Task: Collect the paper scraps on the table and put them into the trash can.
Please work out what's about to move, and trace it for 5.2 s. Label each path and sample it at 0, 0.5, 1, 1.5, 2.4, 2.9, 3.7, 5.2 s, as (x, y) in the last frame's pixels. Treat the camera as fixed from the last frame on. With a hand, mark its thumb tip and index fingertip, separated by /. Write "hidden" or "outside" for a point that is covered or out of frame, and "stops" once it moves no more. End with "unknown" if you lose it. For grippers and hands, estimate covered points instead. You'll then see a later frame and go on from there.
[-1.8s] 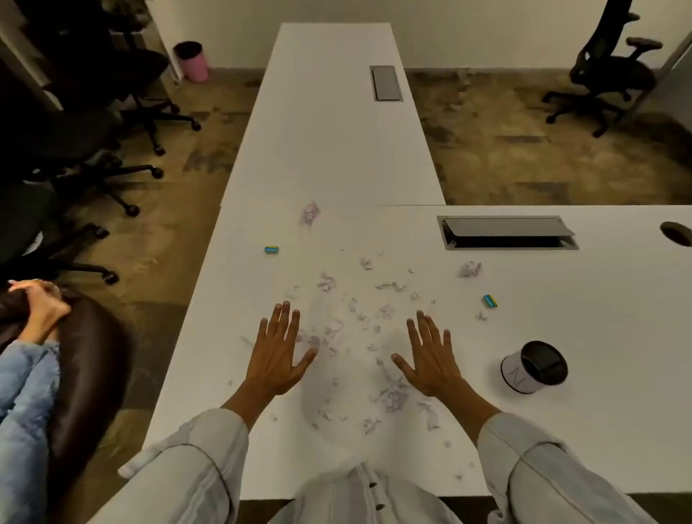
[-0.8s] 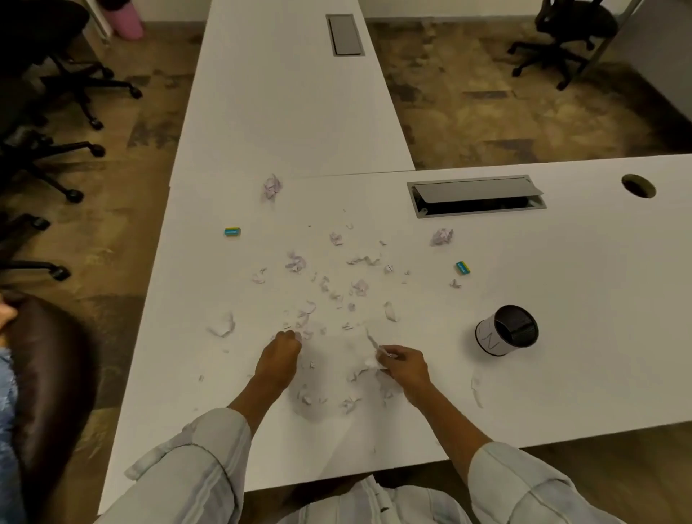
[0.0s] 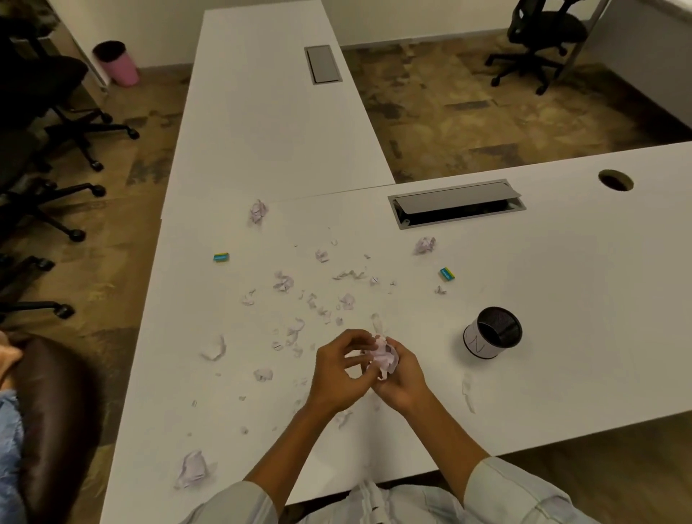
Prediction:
crumpled paper wad: (382, 357) (502, 324) (493, 329) hidden hidden hidden hidden hidden
large crumpled paper piece: (192, 469) (192, 469) hidden hidden (306, 416) (337, 374) (514, 314) hidden
bunch of paper scraps: hidden (385, 396) (385, 396) (385, 396) (338, 414) (441, 358) hidden hidden
left hand: (379, 360)/(372, 338) (298, 395)/(262, 365) (248, 463)/(189, 434) (255, 454)/(223, 429) (319, 429)/(310, 408) (346, 389)/(340, 375) (508, 332)/(495, 302) (352, 441)/(352, 445)
right hand: (381, 337)/(366, 336) (513, 307)/(504, 312) (491, 301)/(506, 307) (456, 409)/(479, 388) (348, 411)/(337, 401) (438, 349)/(434, 342) (534, 351)/(537, 345) (418, 415)/(414, 418)

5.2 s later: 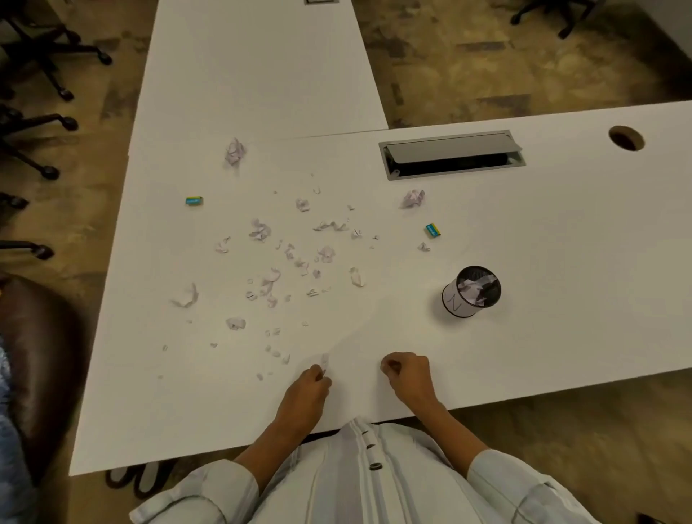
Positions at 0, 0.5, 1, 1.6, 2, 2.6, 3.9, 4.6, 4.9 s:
left hand: (322, 390)/(321, 393) (369, 338)/(373, 342) (477, 290)/(484, 270) (334, 345)/(321, 308) (286, 388)/(261, 338) (231, 394)/(169, 347) (202, 357)/(174, 316) (211, 404)/(210, 368) (195, 380)/(135, 373)
right hand: (388, 368)/(384, 371) (485, 283)/(484, 281) (521, 308)/(526, 302) (421, 333)/(423, 325) (358, 329)/(360, 315) (290, 378)/(292, 342) (254, 328)/(237, 303) (254, 348)/(250, 344) (245, 375)/(249, 343)

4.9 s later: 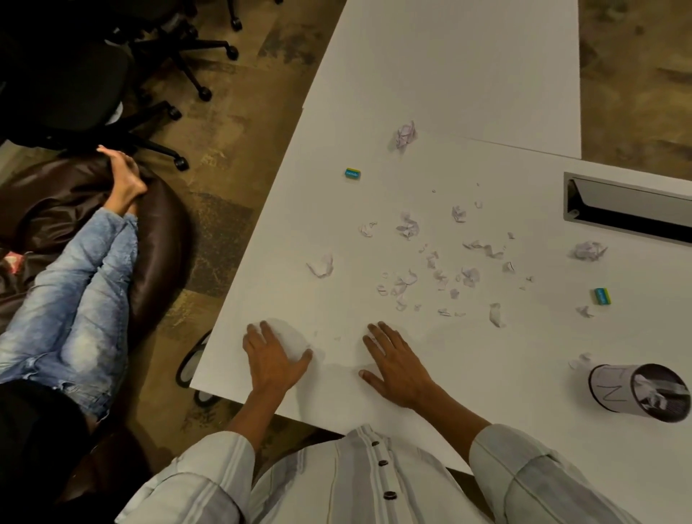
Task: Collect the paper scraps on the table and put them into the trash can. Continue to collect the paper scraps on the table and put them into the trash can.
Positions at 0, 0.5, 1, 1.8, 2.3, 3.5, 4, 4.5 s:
left hand: (312, 352)/(263, 322) (334, 367)/(341, 328) (325, 392)/(331, 380) (472, 338)/(474, 323) (663, 383)/(677, 362) (311, 364)/(283, 335) (310, 356)/(315, 332) (306, 380)/(315, 373)
right hand: (362, 369)/(369, 337) (386, 404)/(370, 373) (383, 366)/(373, 360) (658, 385)/(661, 378) outside (398, 390)/(405, 369) (378, 346)/(377, 325) (397, 387)/(392, 381)

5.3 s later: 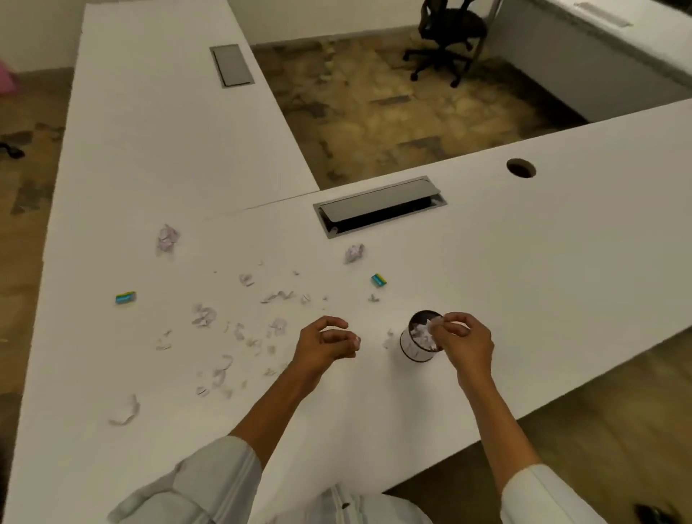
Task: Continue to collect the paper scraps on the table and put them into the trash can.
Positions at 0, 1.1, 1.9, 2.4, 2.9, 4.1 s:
left hand: (357, 346)/(348, 331) (260, 373)/(246, 368) (198, 413)/(144, 381) (230, 382)/(224, 344) (234, 383)/(237, 379) (404, 329)/(407, 322)
right hand: (432, 325)/(442, 322) (364, 364)/(380, 335) (238, 373)/(270, 327) (229, 384)/(241, 325) (259, 378)/(252, 372) (432, 314)/(429, 310)

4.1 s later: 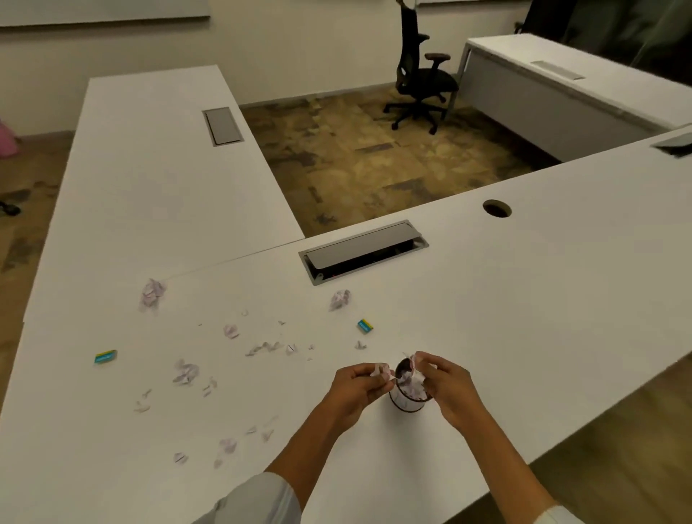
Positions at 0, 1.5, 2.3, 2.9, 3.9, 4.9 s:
blue and yellow wrapper: (364, 326) (364, 326) (341, 377) hidden (427, 388) (427, 388)
left hand: (388, 380)/(390, 372) (243, 449)/(168, 437) (260, 449)/(274, 407) (254, 507)/(266, 482) (394, 398)/(365, 351) (234, 461)/(193, 426)
right hand: (415, 362)/(412, 358) (342, 352)/(373, 322) (349, 387)/(331, 378) (414, 362)/(413, 354) (444, 363)/(443, 351) (278, 338)/(301, 306)

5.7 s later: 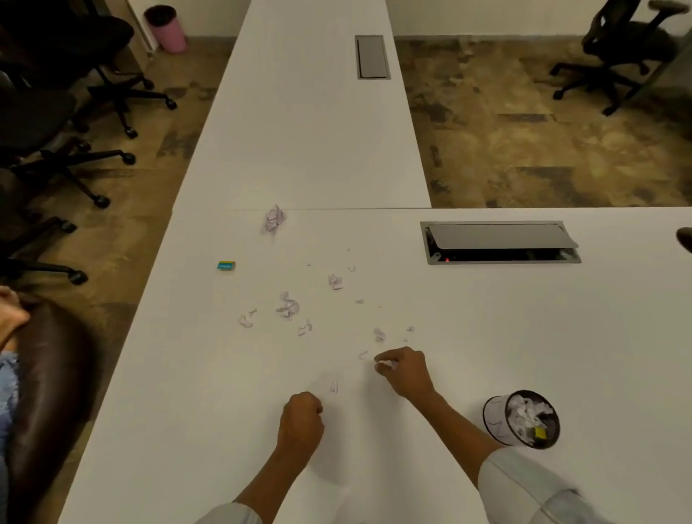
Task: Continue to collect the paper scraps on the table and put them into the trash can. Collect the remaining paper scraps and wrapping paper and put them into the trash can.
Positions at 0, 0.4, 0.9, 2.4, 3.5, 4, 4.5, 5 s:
crumpled paper ball: (386, 363) (471, 394) (562, 424) (541, 426) (541, 426) (541, 426) (541, 426) hidden
left hand: (314, 428)/(322, 421) (427, 397)/(433, 392) (525, 418)/(528, 410) (327, 410)/(336, 368) (382, 403)/(387, 404) (505, 423)/(506, 425) (497, 381)/(510, 404) (366, 372)/(378, 391)
right hand: (381, 364)/(378, 360) (469, 386)/(463, 381) (561, 425)/(561, 409) (367, 345)/(410, 315) (415, 403)/(415, 397) (568, 428)/(569, 420) (590, 418)/(580, 406) (547, 428)/(541, 422)

